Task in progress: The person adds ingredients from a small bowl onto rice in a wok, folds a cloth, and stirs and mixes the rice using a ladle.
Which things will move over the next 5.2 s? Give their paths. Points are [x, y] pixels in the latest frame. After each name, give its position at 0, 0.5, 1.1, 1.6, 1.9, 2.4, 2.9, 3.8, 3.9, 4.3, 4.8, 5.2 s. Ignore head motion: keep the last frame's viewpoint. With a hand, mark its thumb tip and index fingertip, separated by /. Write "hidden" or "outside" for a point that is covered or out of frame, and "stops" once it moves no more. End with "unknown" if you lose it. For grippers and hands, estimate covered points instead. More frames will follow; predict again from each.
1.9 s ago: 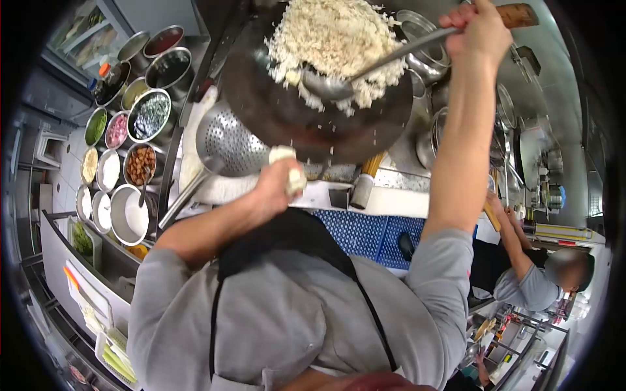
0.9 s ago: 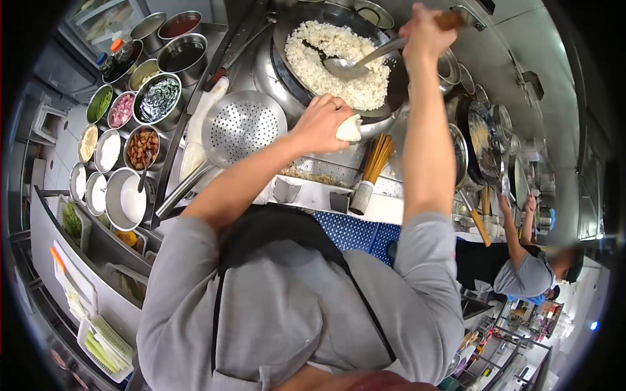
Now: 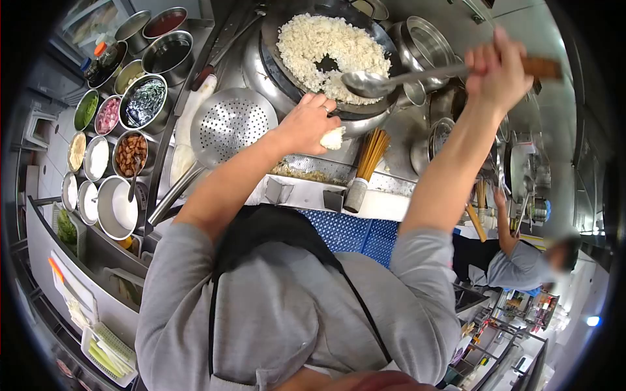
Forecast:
metal ladle with wooden handle: [435, 72] [406, 59] [390, 14] [373, 33] [380, 51] [421, 60] [458, 72] [459, 67] [482, 79] [413, 40] [375, 47] [382, 53]
folded white cloth: [333, 139] [334, 138] [333, 138] [332, 138] [335, 138] [309, 104] [330, 104] [313, 103] [311, 102] [312, 124] [333, 132] [330, 134]
left hand: [324, 145]/[334, 125] [324, 146]/[335, 125] [326, 148]/[335, 127] [324, 144]/[334, 124] [328, 148]/[336, 128] [316, 87]/[318, 98] [326, 92]/[329, 95] [316, 93]/[316, 97] [317, 89]/[316, 93] [327, 112]/[326, 113] [330, 144]/[336, 122] [326, 146]/[333, 123]
right hand: [483, 28]/[483, 47] [464, 38]/[462, 44] outside/[428, 8] outside/[399, 8] [417, 12]/[423, 26] [469, 28]/[471, 39] [530, 8]/[529, 30] unknown

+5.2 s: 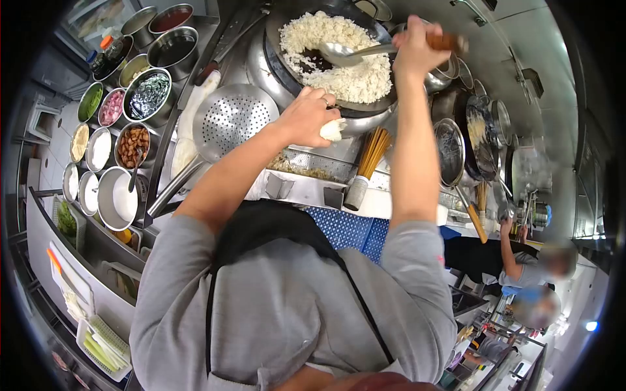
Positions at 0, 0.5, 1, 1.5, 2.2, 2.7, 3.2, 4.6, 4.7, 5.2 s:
black wok: [333, 51] [332, 53] [330, 48] [337, 51] [341, 55] [347, 58] [334, 49] [334, 52] [336, 50] [330, 59]
metal ladle with wooden handle: [383, 49] [415, 51] [409, 72] [413, 43] [394, 41] [437, 64] [387, 41] [405, 51] [396, 44] [423, 52]
folded white cloth: [332, 130] [330, 130] [332, 130] [331, 130] [331, 129] [335, 129] [331, 131] [306, 116] [315, 101] [326, 104]
left hand: [327, 141]/[334, 119] [326, 141]/[333, 120] [326, 139]/[334, 117] [324, 141]/[334, 119] [326, 141]/[334, 119] [331, 139]/[337, 117] [326, 143]/[333, 123] [311, 100]/[312, 104] [317, 82]/[321, 95] [326, 88]/[330, 90]
right hand: [417, 15]/[422, 28] [462, 5]/[468, 18] [478, 46]/[481, 61] [460, 13]/[465, 22] [424, 3]/[432, 18] [475, 24]/[481, 42] [415, 8]/[421, 26] [458, 9]/[459, 28] [432, 8]/[435, 19] outside/[491, 3]

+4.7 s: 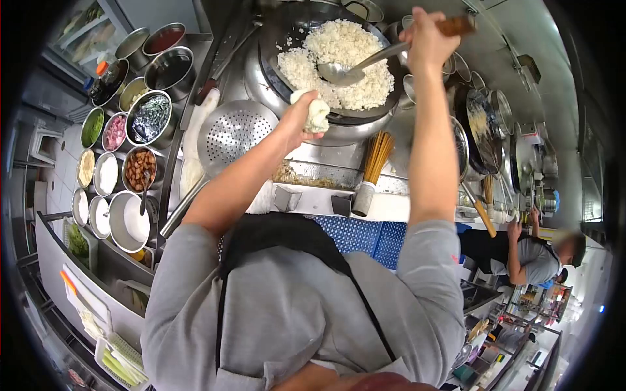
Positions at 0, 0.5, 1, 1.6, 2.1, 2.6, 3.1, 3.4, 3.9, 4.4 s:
black wok: [331, 61] [325, 71] [326, 87] [329, 70] [322, 96] [337, 73] [332, 61] [330, 63] [331, 61] [324, 65]
metal ladle with wooden handle: [389, 51] [417, 59] [436, 74] [392, 91] [429, 69] [460, 82] [398, 40] [373, 37] [407, 47] [363, 56]
folded white cloth: [315, 113] [326, 116] [314, 138] [321, 128] [326, 161] [320, 120] [314, 119] [345, 128] stops
left hand: [315, 94]/[321, 106] [325, 100]/[328, 101] [313, 131]/[316, 133] [323, 116]/[326, 118] [320, 148]/[323, 147] [324, 109]/[324, 112] [323, 109]/[322, 111] [344, 140]/[345, 115] [338, 138]/[337, 117] [335, 140]/[336, 117]
right hand: [422, 10]/[426, 22] outside/[481, 1] unknown

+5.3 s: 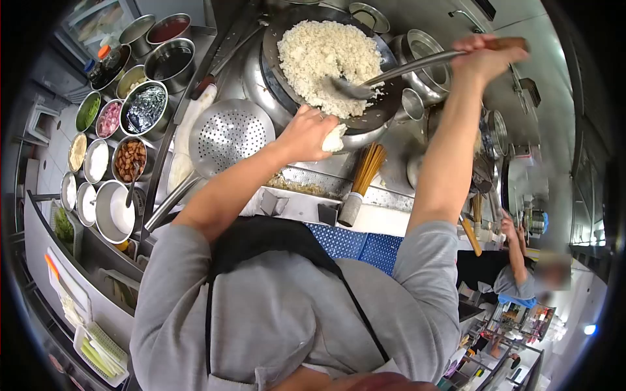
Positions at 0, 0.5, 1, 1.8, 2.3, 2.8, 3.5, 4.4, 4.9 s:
metal ladle with wooden handle: [416, 65] [376, 48] [376, 47] [393, 55] [397, 92] [413, 80] [383, 47] [413, 71] [403, 71]
right hand: [527, 77]/[481, 45] [483, 51]/[429, 29] [486, 46]/[428, 22] outside/[428, 13] [445, 48]/[450, 70] [464, 56]/[468, 67] [416, 2]/[423, 16] [448, 25]/[458, 40] [454, 46]/[459, 58]

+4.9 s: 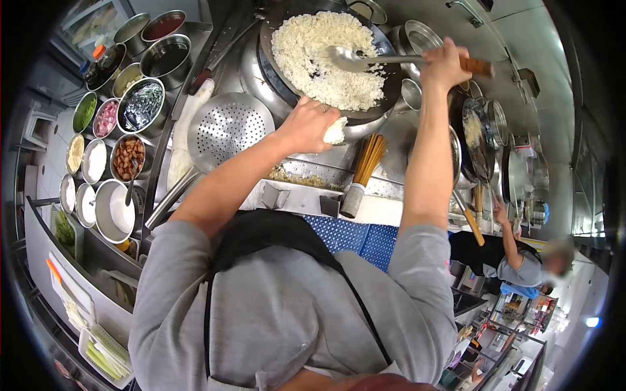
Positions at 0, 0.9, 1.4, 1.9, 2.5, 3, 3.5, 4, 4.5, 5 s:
black wok: [331, 59] [332, 57] [328, 60] [332, 59] [330, 59] [329, 78] [313, 100] [325, 88] [336, 80] [333, 63]
metal ladle with wooden handle: [403, 60] [416, 24] [365, 39] [385, 43] [403, 64] [427, 36] [431, 66] [399, 89] [412, 72] [485, 88]
folded white cloth: [335, 131] [335, 132] [334, 133] [329, 144] [317, 109] [294, 157] [287, 199] [318, 140] [307, 161] [308, 109]
left hand: [326, 145]/[336, 121] [327, 143]/[335, 119] [326, 142]/[334, 118] [329, 146]/[332, 122] [321, 94]/[319, 97] [301, 145]/[304, 142] [299, 177]/[299, 169] [319, 128]/[322, 130] [312, 153]/[315, 151] [315, 98]/[313, 101]
right hand: [453, 35]/[459, 47] outside [402, 1]/[407, 18] [418, 1]/[427, 19] [456, 39]/[454, 47] [478, 0]/[484, 11] [489, 39]/[488, 51] [484, 31]/[483, 51] [480, 21]/[478, 35] [591, 115]/[576, 102]

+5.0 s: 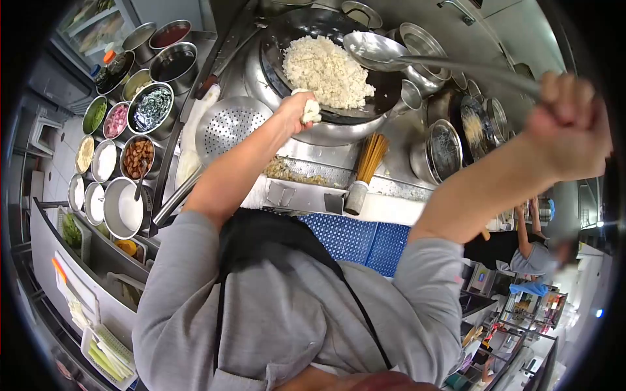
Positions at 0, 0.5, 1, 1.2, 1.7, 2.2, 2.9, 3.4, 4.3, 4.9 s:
metal ladle with wooden handle: [465, 67] [365, 40] [373, 38] [365, 53] [374, 52] [428, 68] [371, 28] [352, 49] [386, 55] [383, 66]
folded white cloth: [309, 109] [321, 135] [332, 131] [332, 135] stops
left hand: [315, 98]/[314, 101] [330, 136]/[328, 123] [328, 142]/[335, 118] [326, 146]/[334, 123] [322, 146]/[331, 124] stops
right hand: [567, 73]/[552, 65] [403, 5]/[408, 22] outside/[400, 4] [403, 5]/[414, 28] [401, 20]/[411, 34] [467, 27]/[471, 39] outside [383, 10]/[395, 27] [410, 12]/[423, 26] [416, 35]/[423, 51]

